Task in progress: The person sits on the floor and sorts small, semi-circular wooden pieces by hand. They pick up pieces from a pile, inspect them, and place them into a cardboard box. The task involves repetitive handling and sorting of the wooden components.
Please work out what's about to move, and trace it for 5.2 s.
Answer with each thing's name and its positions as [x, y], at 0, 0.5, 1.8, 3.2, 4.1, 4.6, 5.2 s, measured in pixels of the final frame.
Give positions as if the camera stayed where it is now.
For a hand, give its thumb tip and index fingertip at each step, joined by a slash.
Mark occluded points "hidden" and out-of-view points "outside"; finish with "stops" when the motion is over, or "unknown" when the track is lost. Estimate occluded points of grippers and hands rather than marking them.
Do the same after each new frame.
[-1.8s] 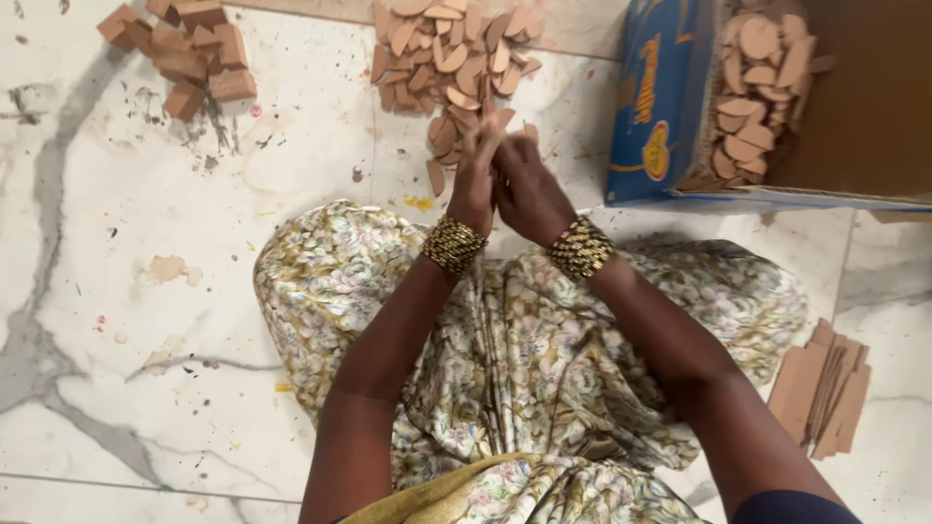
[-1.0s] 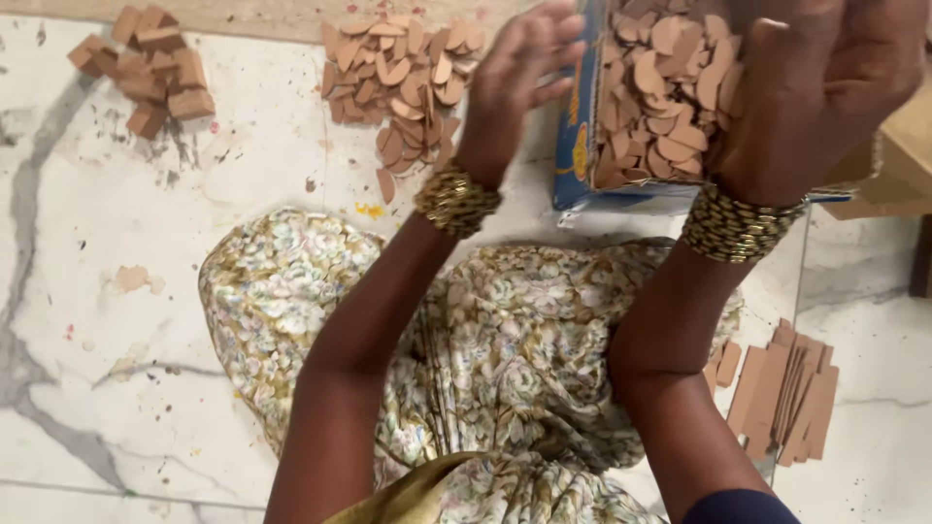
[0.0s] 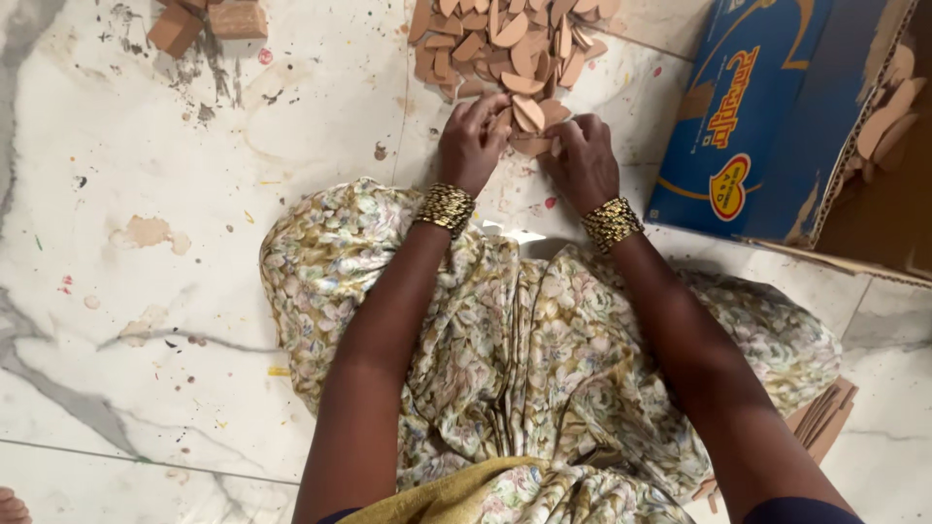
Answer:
handful of semicircular wooden pieces: [498, 119] [482, 131] [485, 139] [492, 145] [544, 185] hidden hidden
left hand: [505, 127]/[499, 96] [479, 117]/[475, 105] [479, 109]/[481, 121] [507, 147]/[503, 127] [504, 137]/[554, 105] [441, 92]/[447, 90] [480, 158]/[450, 136]
right hand: [545, 155]/[551, 132] [595, 126]/[599, 115] [601, 96]/[591, 114] [540, 148]/[540, 134] [545, 165]/[541, 153] unknown

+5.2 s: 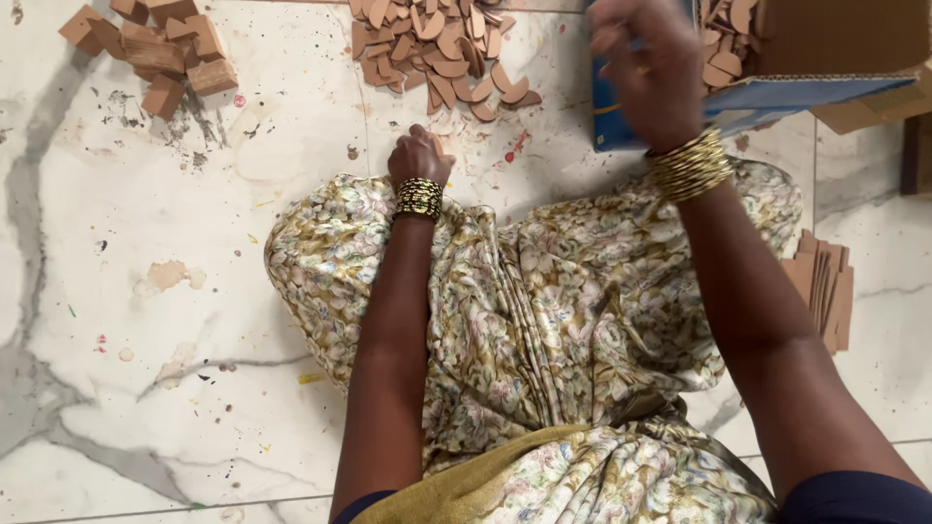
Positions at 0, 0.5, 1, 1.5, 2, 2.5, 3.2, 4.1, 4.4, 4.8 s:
semicircular wooden piece: [438, 146] [438, 130] [410, 94] hidden hidden hidden hidden hidden hidden hidden
handful of semicircular wooden pieces: hidden hidden [531, 112] [514, 114] [540, 110] [516, 128] [537, 128] [506, 128] [513, 108] [538, 106]
left hand: [449, 150]/[417, 138] [444, 142]/[420, 133] [412, 94]/[413, 99] [457, 120]/[442, 109] [457, 104]/[460, 107] [452, 111]/[448, 121] [418, 92]/[429, 98] [432, 97]/[438, 101] [426, 100]/[432, 91] [415, 89]/[427, 73]
right hand: [617, 30]/[608, 26] [528, 115]/[506, 85] [528, 121]/[531, 109] [511, 119]/[509, 102] [538, 89]/[534, 84] [510, 140]/[523, 126] [528, 104]/[528, 97] [502, 147]/[498, 115] [511, 116]/[519, 110] [532, 100]/[521, 91]

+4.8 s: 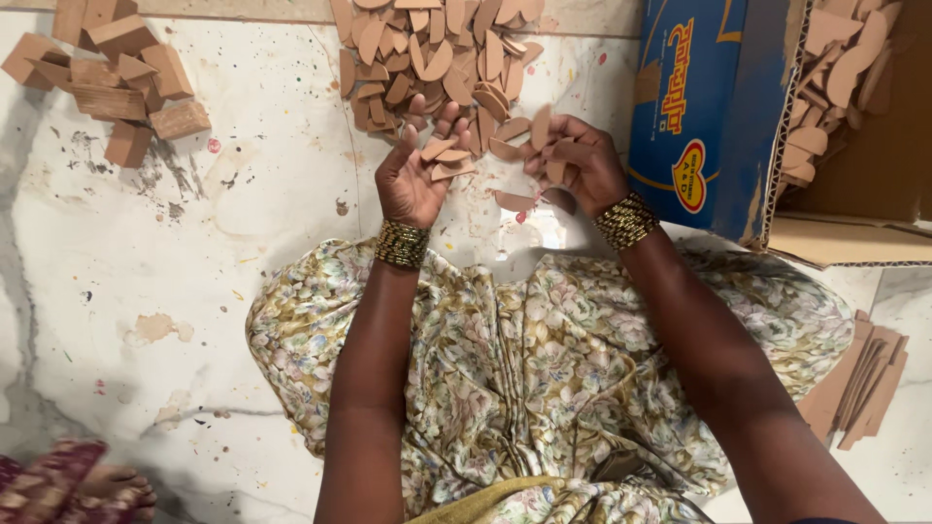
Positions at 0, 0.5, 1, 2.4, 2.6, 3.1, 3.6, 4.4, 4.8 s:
handful of semicircular wooden pieces: [446, 157] [459, 163] [445, 171] [460, 166] [470, 170] [461, 176] [459, 168] [465, 173] [467, 173]
handful of semicircular wooden pieces: [556, 151] hidden hidden [527, 165] [530, 163] [539, 157] [546, 163] [559, 174] [557, 178]
left hand: [409, 131]/[427, 104] [437, 132]/[453, 116] [401, 126]/[446, 120] [459, 145]/[468, 137] [480, 148]/[487, 146] [461, 143]/[466, 139] [476, 149]/[475, 142] [481, 151]/[482, 147] [480, 149]/[482, 147]
right hand: [549, 145]/[538, 131] [493, 196]/[484, 192] [510, 188]/[517, 172] [519, 168]/[532, 169] [522, 163]/[531, 162] [529, 170]/[543, 160] [539, 156]/[560, 152] [561, 166]/[580, 164] [550, 186]/[573, 175]

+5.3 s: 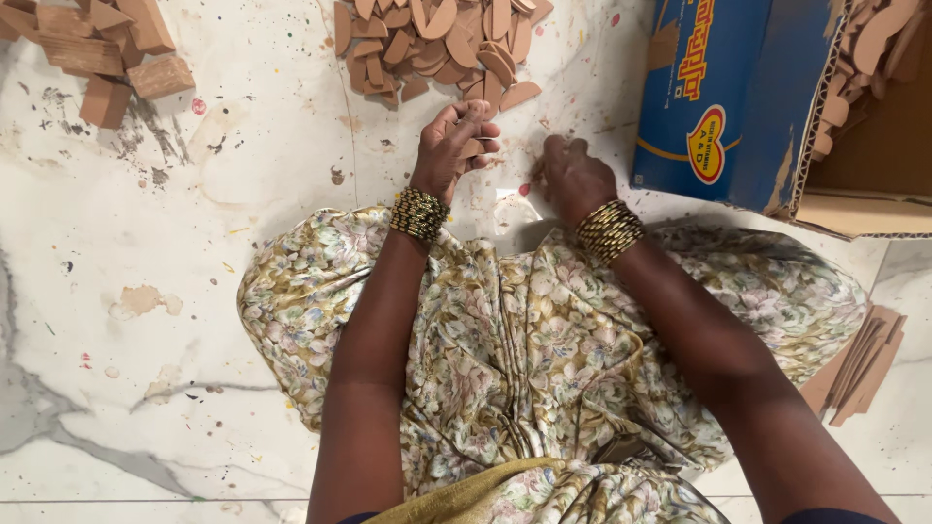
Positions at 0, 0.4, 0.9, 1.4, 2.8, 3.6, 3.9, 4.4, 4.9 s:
pile of semicircular wooden pieces: [437, 41] [437, 41] [437, 41] [437, 41] [476, 5] [487, 31] [502, 39] [504, 43] [508, 53]
handful of semicircular wooden pieces: [470, 144] [491, 147] [554, 142] hidden hidden hidden hidden hidden hidden
handful of semicircular wooden pieces: [545, 169] [523, 131] hidden hidden hidden hidden hidden hidden hidden
left hand: [478, 106]/[484, 111] [456, 90]/[509, 99] [554, 124]/[560, 83] [848, 89]/[921, 18] [365, 70]/[372, 53] [395, 67]/[401, 40] [407, 65]/[424, 43] [410, 65]/[431, 50] [396, 64]/[423, 54]
right hand: [544, 179]/[551, 157] [508, 150]/[516, 113] [535, 165]/[539, 116] outside [370, 25]/[381, 14] unknown

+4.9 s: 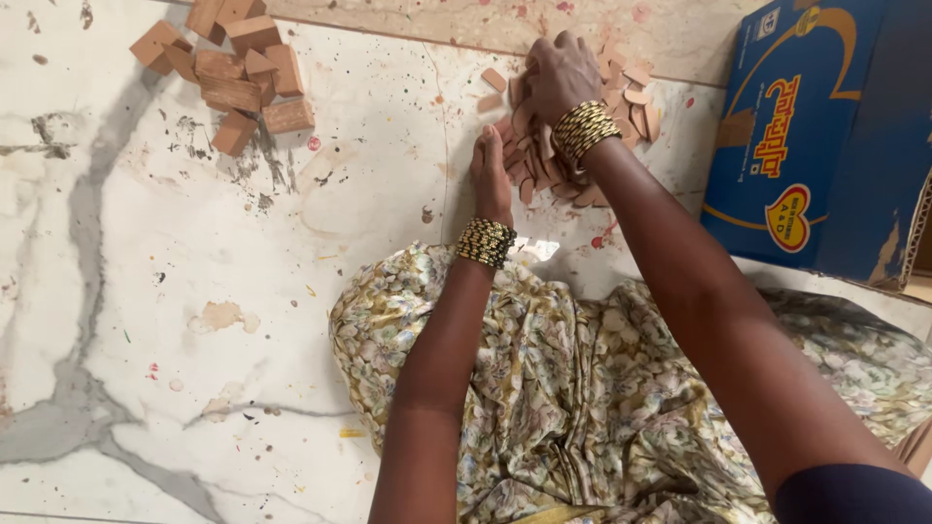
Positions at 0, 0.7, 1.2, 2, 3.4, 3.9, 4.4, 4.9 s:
pile of semicircular wooden pieces: [580, 122] [587, 121] [598, 127] [615, 154] stops
left hand: [487, 124]/[502, 117] [462, 127]/[485, 120] [469, 120]/[489, 119] [548, 184]/[538, 184] [615, 127]/[592, 112] [511, 176]/[505, 178] [497, 181]/[480, 174] [505, 187]/[491, 180]
right hand: [523, 69]/[529, 53] [466, 94]/[471, 84] [514, 126]/[518, 108] [653, 179]/[645, 184] [641, 172]/[642, 164] [631, 171]/[637, 168] [637, 175]/[644, 169] [636, 175]/[645, 169]

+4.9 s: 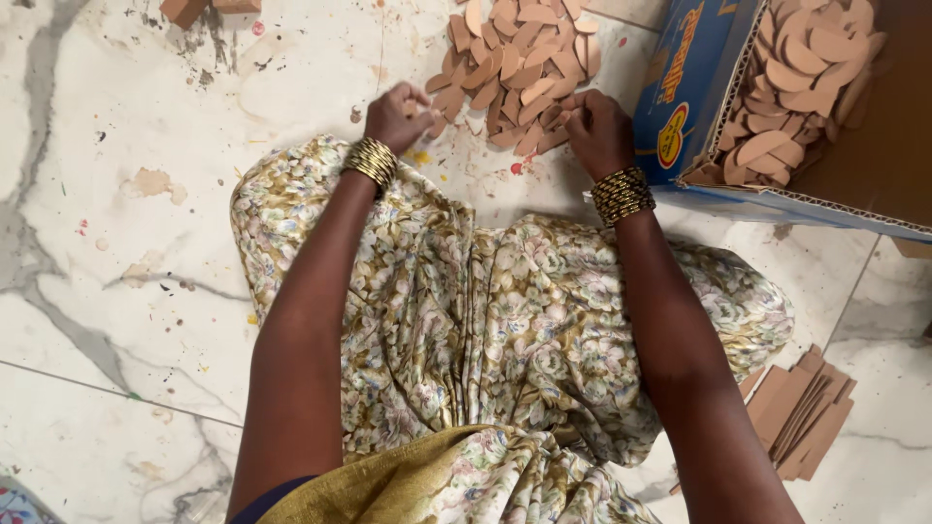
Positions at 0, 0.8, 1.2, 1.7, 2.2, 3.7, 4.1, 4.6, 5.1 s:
handful of semicircular wooden pieces: [427, 118] [509, 145] [507, 153] [789, 99] hidden hidden hidden hidden hidden
handful of semicircular wooden pieces: hidden hidden hidden hidden hidden [482, 110] [493, 135] [492, 127] [491, 126]
handful of semicircular wooden pieces: hidden hidden hidden hidden hidden [575, 111] [570, 139] [567, 119] [551, 126]
left hand: [439, 108]/[427, 100] [506, 99]/[521, 120] [484, 99]/[525, 133] [859, 31]/outside [588, 3]/[587, 10] [495, 107]/[496, 91] [518, 142]/[513, 130] [505, 133]/[500, 126] [503, 125]/[508, 111]
right hand: [560, 109]/[570, 105] [536, 121]/[502, 120] [509, 152]/[498, 128] [802, 32]/outside [616, 46]/[611, 21] [577, 103]/[574, 93] [547, 164]/[560, 136] [549, 132]/[568, 132] [547, 149]/[537, 128]

